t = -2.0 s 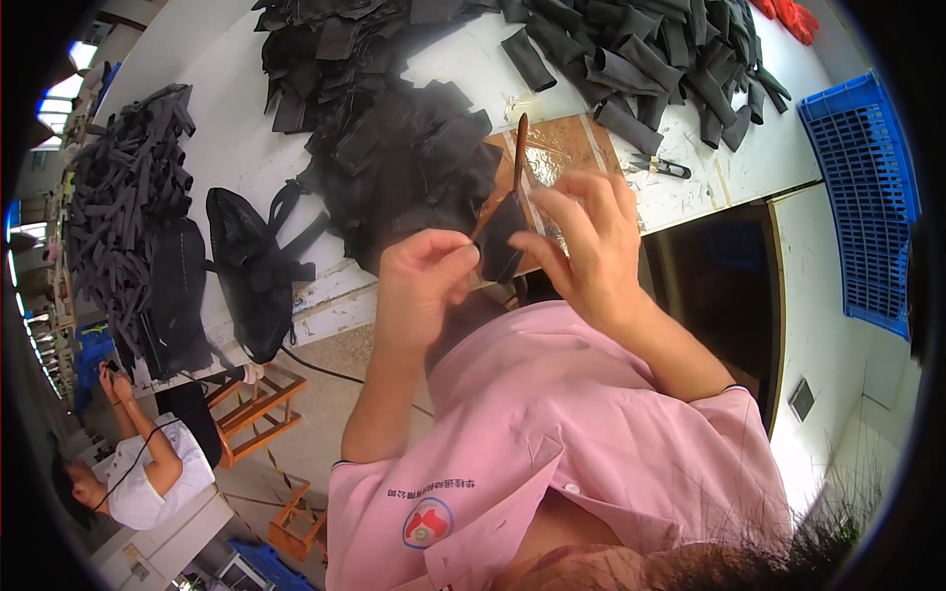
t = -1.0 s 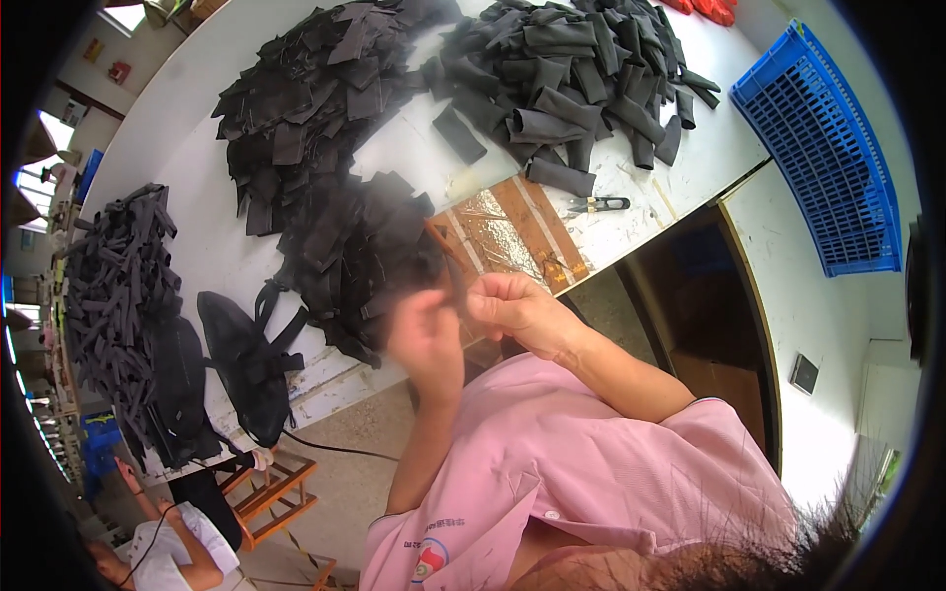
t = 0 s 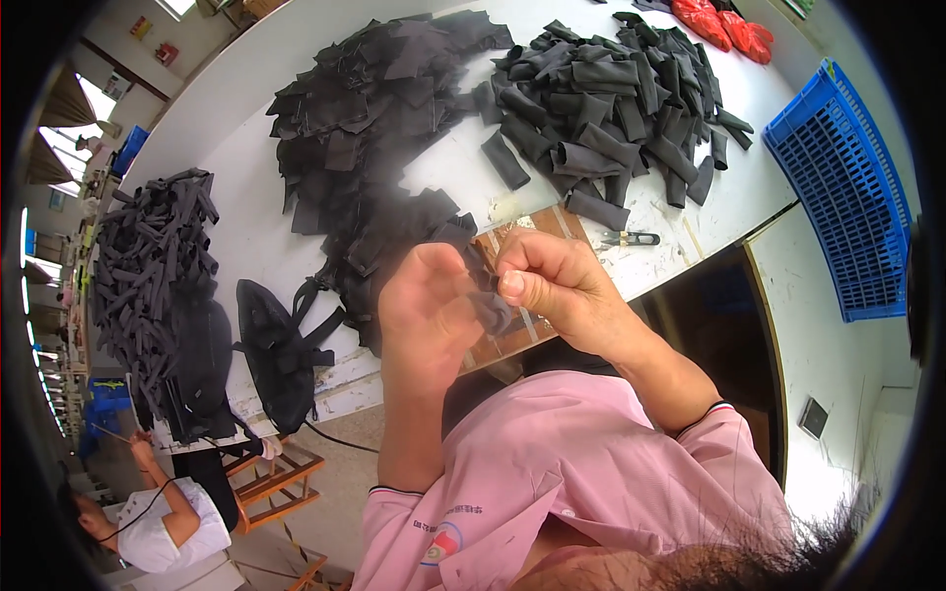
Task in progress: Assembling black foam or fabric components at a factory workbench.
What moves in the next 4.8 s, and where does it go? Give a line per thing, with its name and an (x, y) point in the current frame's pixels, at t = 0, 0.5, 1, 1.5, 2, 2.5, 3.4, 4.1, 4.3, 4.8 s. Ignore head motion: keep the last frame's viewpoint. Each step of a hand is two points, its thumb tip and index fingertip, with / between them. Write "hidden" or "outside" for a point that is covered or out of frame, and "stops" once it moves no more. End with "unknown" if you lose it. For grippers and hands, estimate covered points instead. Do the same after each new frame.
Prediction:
black fabric sleeve: (489, 300) (477, 258) (496, 272) (455, 264) (498, 251) (470, 263) (490, 265) (522, 200) hidden hidden
left hand: (477, 296)/(453, 258) (457, 253)/(476, 230) (476, 277)/(477, 260) (442, 273)/(445, 264) (513, 258)/(512, 253) (432, 264)/(443, 247) (479, 257)/(479, 243) (429, 243)/(427, 234) (373, 235)/(361, 230) (408, 307)/(406, 306)
right hand: (499, 285)/(512, 296) (493, 235)/(495, 259) (489, 255)/(494, 274) (485, 292)/(507, 264) (498, 280)/(511, 276) (489, 286)/(516, 279) (493, 285)/(519, 278) (526, 236)/(527, 247) (600, 107)/(558, 138) (455, 339)/(469, 286)

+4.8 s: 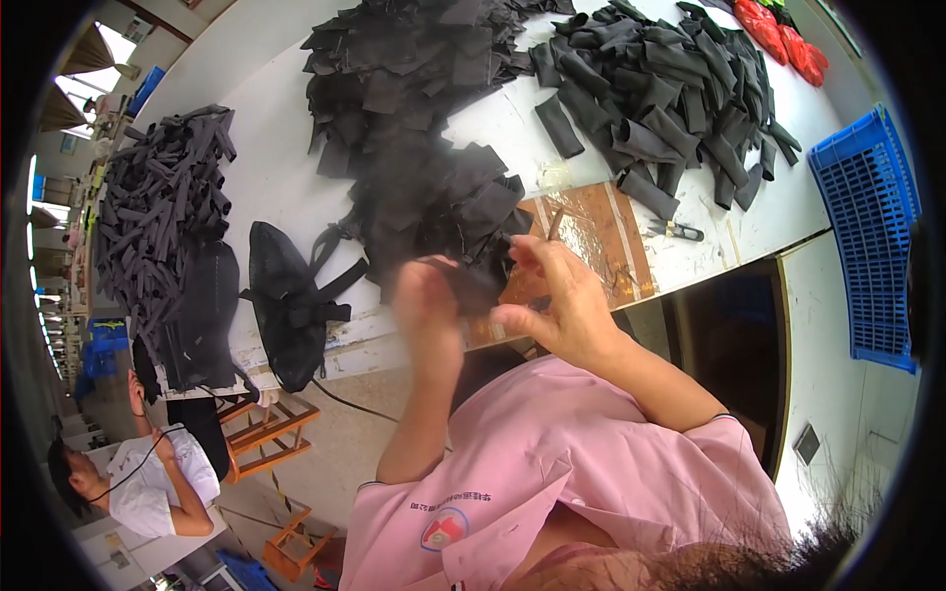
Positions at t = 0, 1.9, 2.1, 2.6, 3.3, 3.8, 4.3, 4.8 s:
black fabric sleeve: (473, 285) (534, 277) (538, 287) (559, 293) (540, 223) (553, 237) (535, 228) (545, 218)
left hand: (444, 271)/(442, 269) (524, 299)/(521, 283) (523, 297)/(515, 274) (551, 301)/(546, 276) (494, 204)/(534, 179) (526, 238)/(529, 202) (506, 221)/(521, 203) (514, 226)/(518, 212)
right hand: (496, 314)/(517, 257) (551, 294)/(549, 299) (556, 288)/(554, 303) (573, 286)/(574, 287) (558, 191)/(561, 223) (554, 213)/(555, 237) (545, 205)/(549, 230) (550, 212)/(550, 234)

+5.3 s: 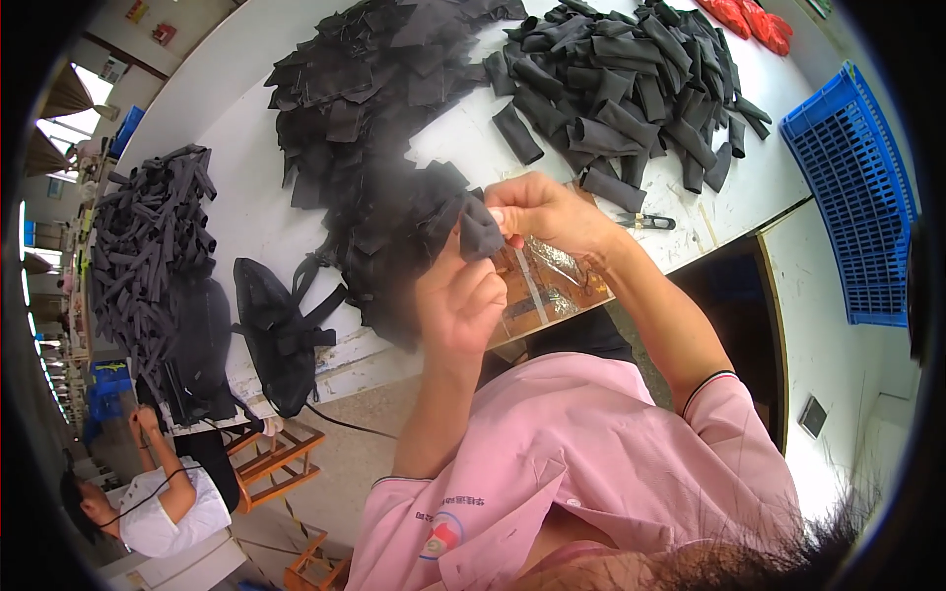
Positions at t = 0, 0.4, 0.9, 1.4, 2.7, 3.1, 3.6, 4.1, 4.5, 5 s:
black fabric sleeve: (479, 230) (512, 242) (500, 237) (507, 231) (486, 240) hidden hidden hidden hidden hidden
black fabric sleeve: hidden hidden hidden hidden hidden hidden (445, 270) (498, 321) (491, 323) (496, 298)
left hand: (463, 239)/(471, 214) (501, 239)/(493, 213) (511, 238)/(508, 227) (531, 240)/(530, 235) (429, 228)/(442, 222) (448, 220)/(435, 217) (432, 277)/(410, 267) (475, 314)/(476, 297) (486, 336)/(478, 328) (489, 304)/(485, 309)
right hand: (490, 222)/(499, 239) (518, 213)/(517, 220) (510, 264)/(524, 253) (513, 258)/(520, 254) (507, 252)/(540, 255) (579, 182)/(557, 222) (464, 305)/(472, 251) (508, 306)/(507, 295) (505, 316)/(504, 294) (514, 294)/(518, 281)

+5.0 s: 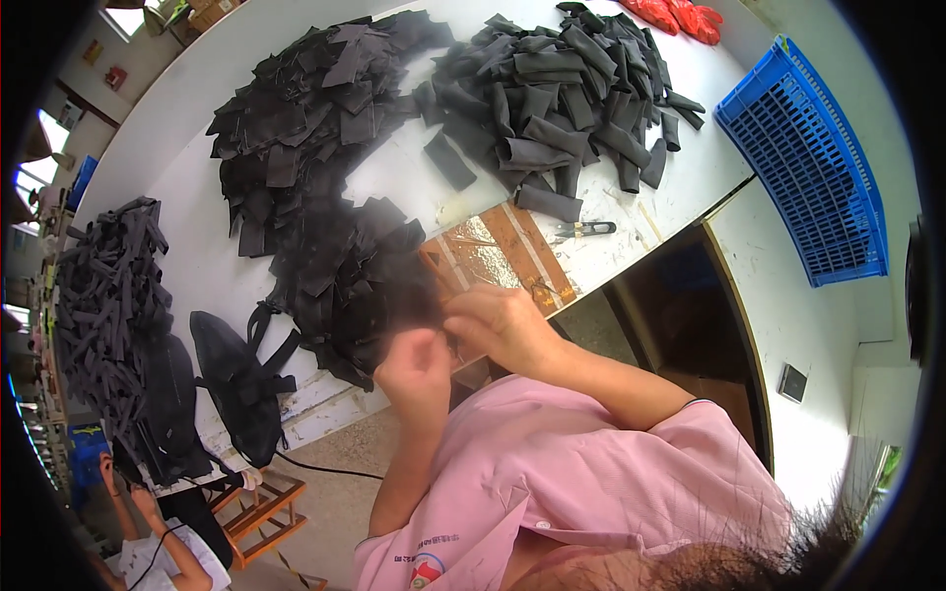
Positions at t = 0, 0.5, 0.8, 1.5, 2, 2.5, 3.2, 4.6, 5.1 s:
black fabric sleeve: (442, 328) (453, 333) (451, 325) (455, 318) (446, 301) (478, 325) (445, 338) (434, 283) (434, 281)
pile of black fabric tubes: (562, 98) (558, 85) (592, 62) (603, 75) stops
left hand: (437, 335)/(434, 340) (459, 350)/(457, 350) (447, 342)/(445, 344) (452, 332)/(443, 330) (435, 336)/(425, 321) (473, 354)/(456, 323) (423, 344)/(426, 277) (416, 285)/(417, 261) (416, 290)/(413, 263)
right hand: (458, 321)/(461, 309) (536, 150)/(525, 124) (575, 111)/(567, 90) (475, 326)/(472, 316) (459, 337)/(466, 347) (489, 321)/(488, 330) (459, 308)/(470, 312) (434, 259)/(451, 278) (437, 260)/(451, 281)

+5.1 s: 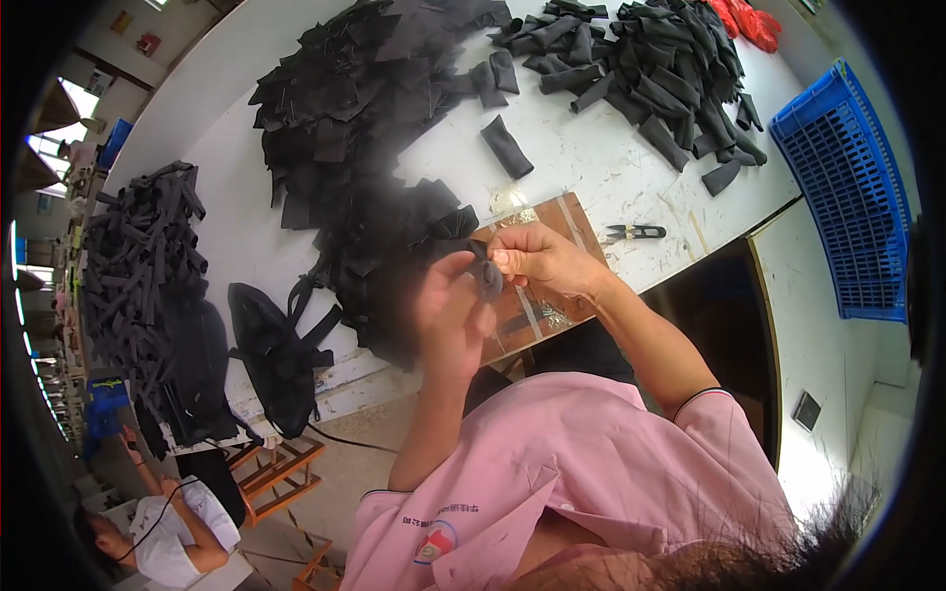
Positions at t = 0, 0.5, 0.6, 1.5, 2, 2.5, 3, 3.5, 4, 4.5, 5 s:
black fabric sleeve: (486, 275) (490, 272) (498, 273) (477, 280) (620, 90) hidden hidden hidden hidden hidden hidden
black fabric sleeve: hidden hidden hidden hidden hidden (415, 222) (493, 315) (492, 324) (491, 322) (494, 327) (512, 309)
left hand: (469, 283)/(467, 254) (482, 283)/(476, 278) (486, 283)/(480, 273) (450, 280)/(464, 261) (430, 208)/(430, 200) (394, 214)/(390, 214) (458, 321)/(449, 313) (481, 324)/(479, 320) (484, 328)/(475, 311) (484, 337)/(472, 305) (498, 315)/(485, 297)
right hand: (493, 255)/(503, 276) (497, 296)/(520, 273) (501, 293)/(522, 280) (490, 296)/(518, 284) (545, 147)/(528, 191) (500, 326)/(513, 319) (491, 327)/(501, 317) (503, 349)/(508, 320) (501, 311)/(503, 307) (498, 309)/(501, 320) (516, 303)/(521, 300)

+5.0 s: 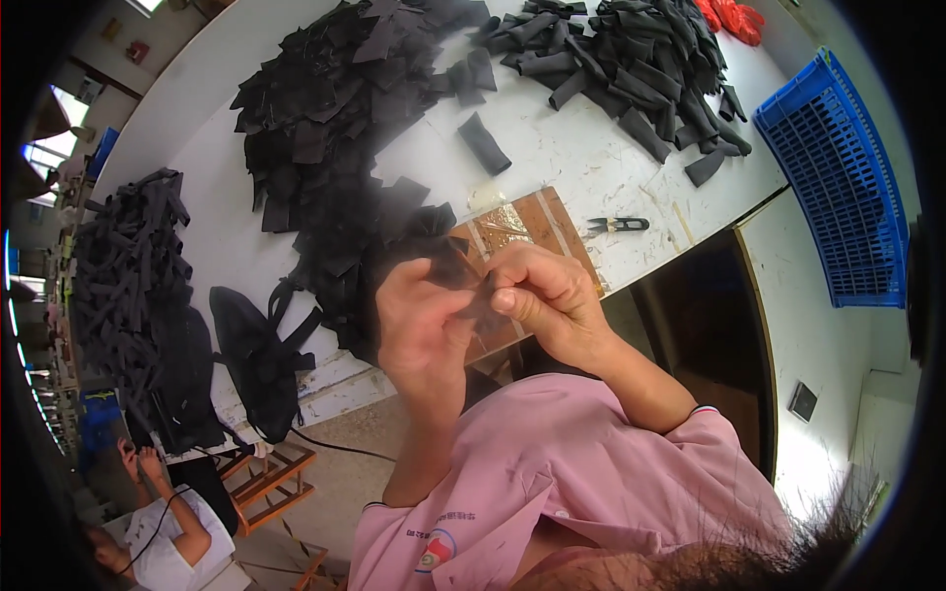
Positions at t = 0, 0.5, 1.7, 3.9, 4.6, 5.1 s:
black fabric sleeve: (485, 303) (460, 262) (481, 254) hidden hidden hidden
left hand: (470, 310)/(457, 291) (434, 258)/(454, 233) (480, 257)/(475, 242) (465, 318)/(465, 319) (474, 318)/(472, 317) (476, 309)/(466, 294)
right hand: (488, 297)/(494, 294) (472, 237)/(482, 266) (479, 284)/(492, 276) (511, 329)/(508, 315) (497, 315)/(493, 302) (500, 309)/(496, 308)

